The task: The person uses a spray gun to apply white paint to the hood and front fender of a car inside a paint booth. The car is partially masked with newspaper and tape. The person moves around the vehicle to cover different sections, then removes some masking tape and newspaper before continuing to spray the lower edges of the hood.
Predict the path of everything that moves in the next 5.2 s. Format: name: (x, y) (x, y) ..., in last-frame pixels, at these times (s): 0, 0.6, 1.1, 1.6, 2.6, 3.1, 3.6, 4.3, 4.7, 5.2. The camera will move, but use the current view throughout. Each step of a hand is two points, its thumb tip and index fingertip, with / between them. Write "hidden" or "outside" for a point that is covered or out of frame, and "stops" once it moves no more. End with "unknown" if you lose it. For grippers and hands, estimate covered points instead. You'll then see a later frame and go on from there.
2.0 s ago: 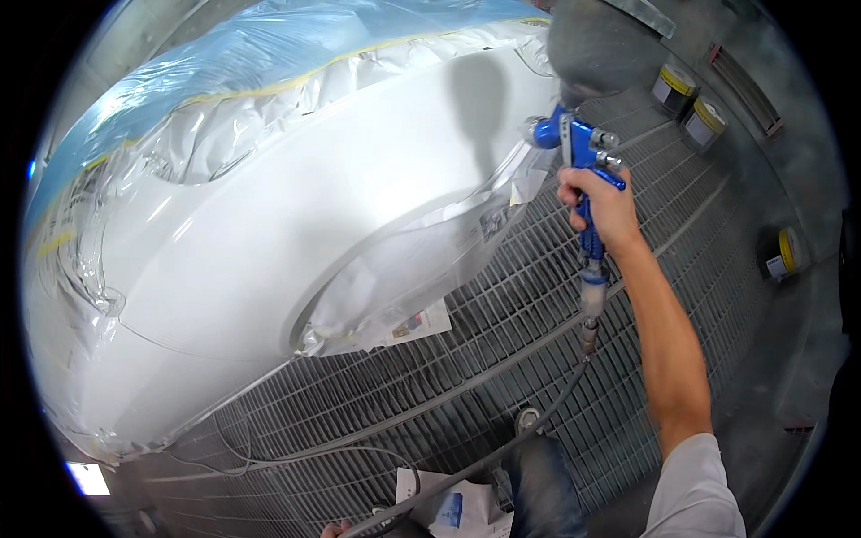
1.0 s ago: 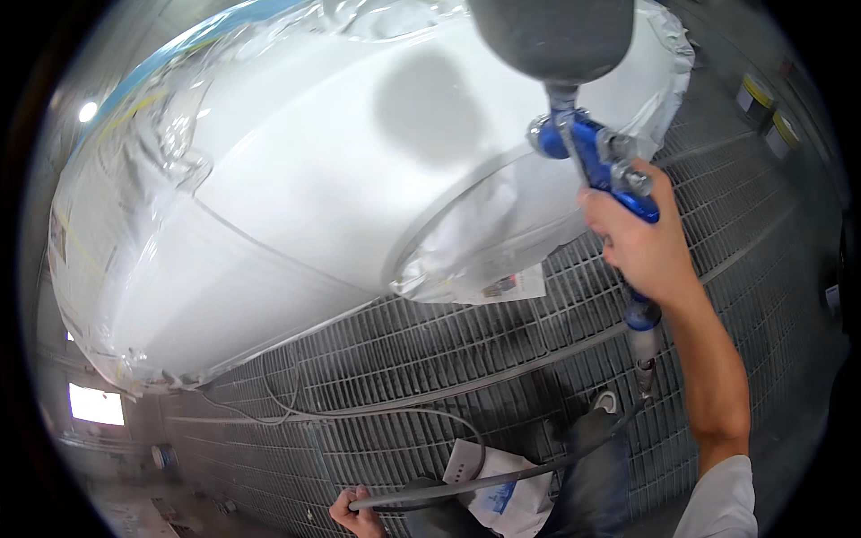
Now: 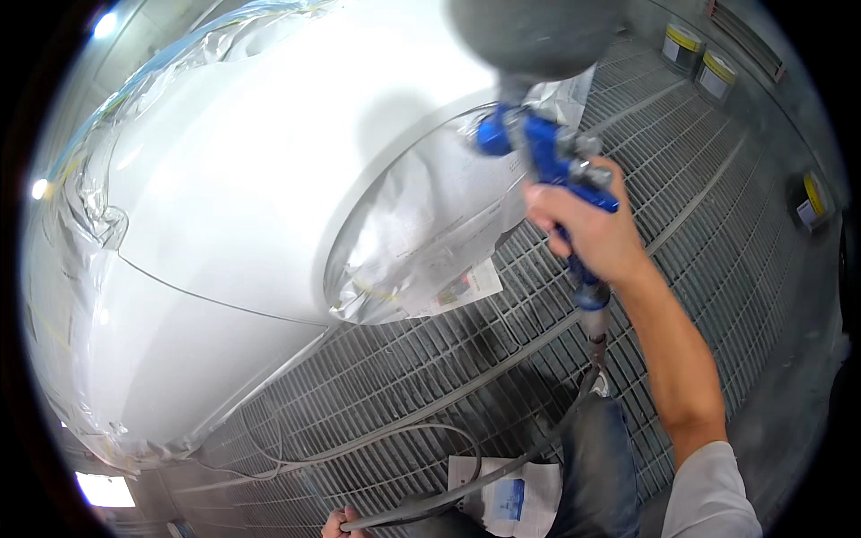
blue spray gun with grey cup: (538, 141) (592, 160) (477, 277) (330, 378) (341, 389) (394, 363) (391, 362) (357, 380) (376, 364) (390, 364)
grey air hose: (484, 480) (476, 427) (444, 455) (387, 499) (369, 493) (366, 483) (368, 484) (402, 453) (406, 449) (426, 434)
left hand: (348, 515)/(353, 519) (377, 479)/(377, 484) (359, 479)/(355, 497) (293, 490)/(300, 506) (298, 489)/(304, 502) (304, 489)/(310, 501) (311, 483)/(319, 494) (389, 475)/(379, 481) (398, 474)/(388, 477) (400, 460)/(392, 466)
right hand: (527, 199)/(531, 175) (581, 185)/(581, 192) (468, 310)/(466, 303) (338, 403)/(326, 386) (343, 409)/(342, 403) (386, 379)/(382, 363) (383, 375)/(385, 369) (379, 380)/(353, 373) (395, 366)/(369, 356) (402, 370)/(384, 358)

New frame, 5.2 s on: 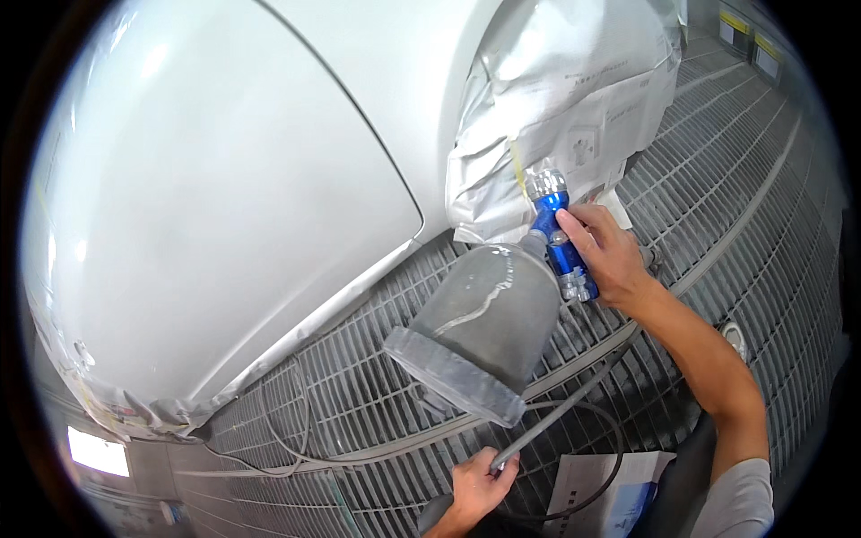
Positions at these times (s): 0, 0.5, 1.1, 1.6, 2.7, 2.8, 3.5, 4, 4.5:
blue spray gun with grey cup: (556, 239) (579, 234) (624, 129) (704, 92) (715, 78) (718, 77) hidden (819, 156) hidden
grey air hose: (565, 406) (634, 343) (639, 271) (669, 234) (652, 340) (650, 352) hidden (817, 345) (789, 247)
left hand: (517, 454)/(498, 467) (606, 409)/(592, 412) (630, 377)/(617, 374) (650, 312)/(641, 318) (512, 368)/(518, 403) (495, 380)/(501, 416) unknown
right hand: (566, 262)/(555, 214) (595, 237)/(571, 211) (625, 142)/(617, 101) (691, 103)/(690, 89) (723, 106)/(696, 93) (724, 103)/(697, 91) unknown

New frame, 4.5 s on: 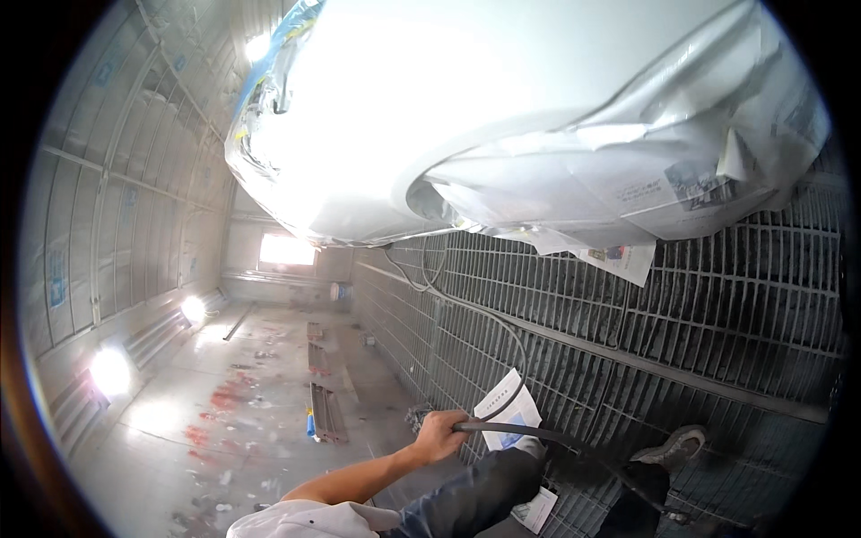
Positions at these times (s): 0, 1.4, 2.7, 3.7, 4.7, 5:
blue spray gun with grey cup: hidden (743, 463) (344, 248) (241, 76) (194, 178) (173, 147)
grey air hose: (565, 441) (484, 441) (410, 435) (435, 454) (369, 429) (367, 417)
left hand: (470, 429)/(463, 429) (414, 415)/(409, 429) (345, 408)/(343, 422) (358, 402)/(356, 420) (333, 381)/(329, 396) (333, 372)/(329, 388)

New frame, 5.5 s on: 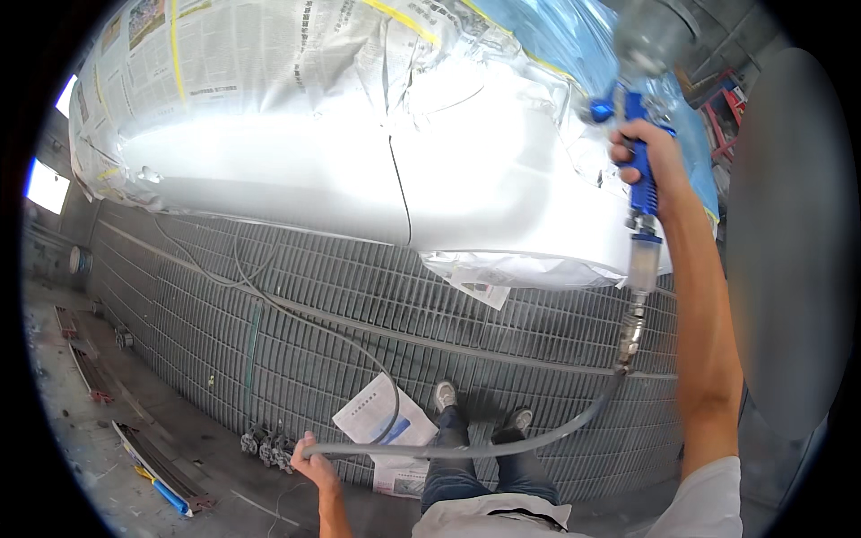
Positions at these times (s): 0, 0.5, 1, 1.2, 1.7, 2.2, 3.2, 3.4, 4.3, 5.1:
blue spray gun with grey cup: (632, 118) (733, 300) (674, 456) (652, 478) (599, 463) (377, 424) (189, 367) (172, 375) (239, 429) hidden
grey air hose: (484, 452) (495, 464) (468, 478) (445, 477) (303, 454) (136, 392) (171, 309) (161, 291) (192, 316) (202, 264)
left hand: (307, 434)/(315, 456) (329, 451)/(330, 472) (345, 537)/outside outside (185, 475)/(193, 495) (67, 369)/(69, 389) (105, 274)/(104, 269) (122, 267)/(123, 258) (176, 308)/(180, 302) (174, 327)/(176, 323)
right hand: (623, 125)/(620, 137) (716, 305)/(706, 282) (658, 441)/(660, 433) (642, 459)/(641, 454) (595, 438)/(592, 431) (407, 405)/(408, 394) (211, 367)/(215, 365) (190, 374)/(194, 373) (245, 430)/(248, 429) (237, 412)/(243, 412)

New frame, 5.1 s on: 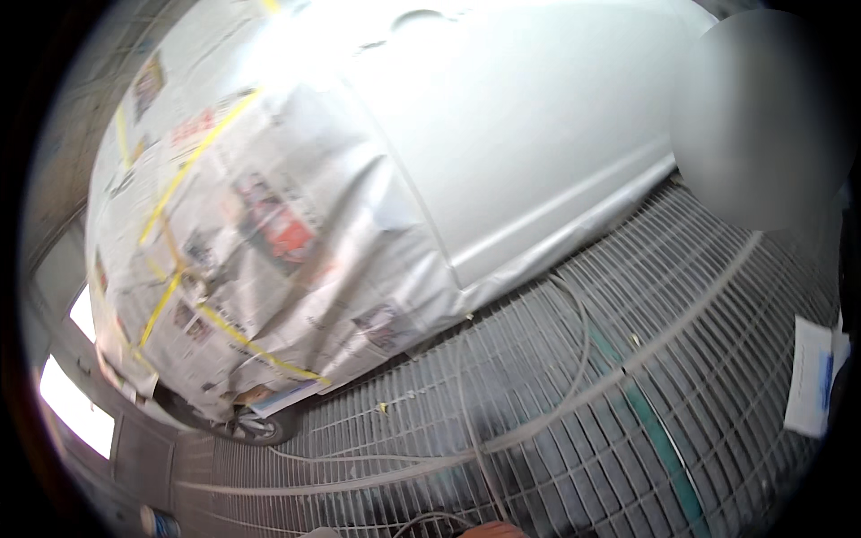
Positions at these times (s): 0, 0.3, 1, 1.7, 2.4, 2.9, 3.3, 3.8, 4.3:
left hand: outside outside/(519, 536) (194, 356)/(199, 351) (175, 54)/(175, 51) outside outside (195, 282)/(205, 277) (364, 475)/(370, 465) (364, 458)/(366, 448)

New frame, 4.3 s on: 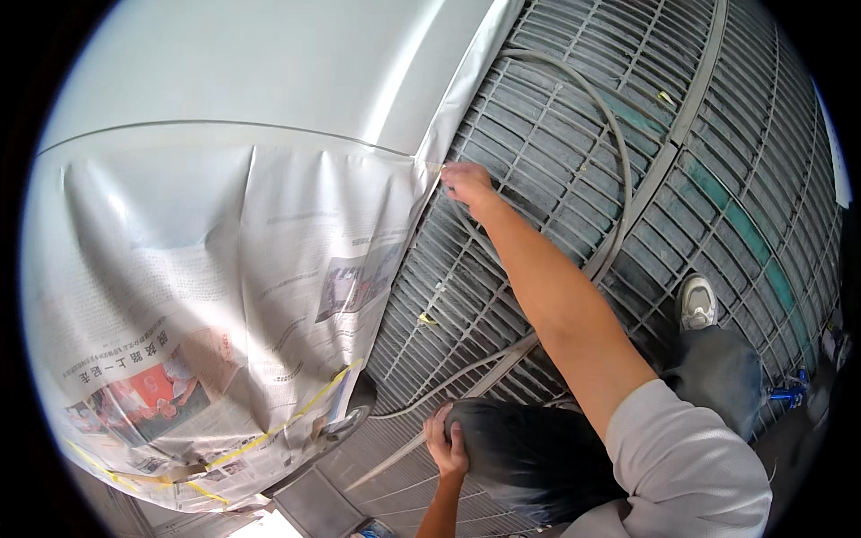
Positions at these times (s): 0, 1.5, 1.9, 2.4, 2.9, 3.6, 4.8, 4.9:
newspaper masking sheet with red photo and yellow tape: (202, 330) (201, 320) (213, 346) (226, 333) (194, 366) (168, 451) (119, 493) (119, 493)
left hand: (459, 424)/(451, 407) (362, 379)/(300, 388) (268, 461)/(227, 460) (244, 509)/(232, 504) (262, 519)/(252, 512) outside (165, 524)/(165, 506) (166, 525)/(166, 507)
right hand: (442, 172)/(443, 168) (305, 394)/(312, 384) outside/(263, 528) (227, 381)/(220, 312) (72, 333)/(98, 265) unknown

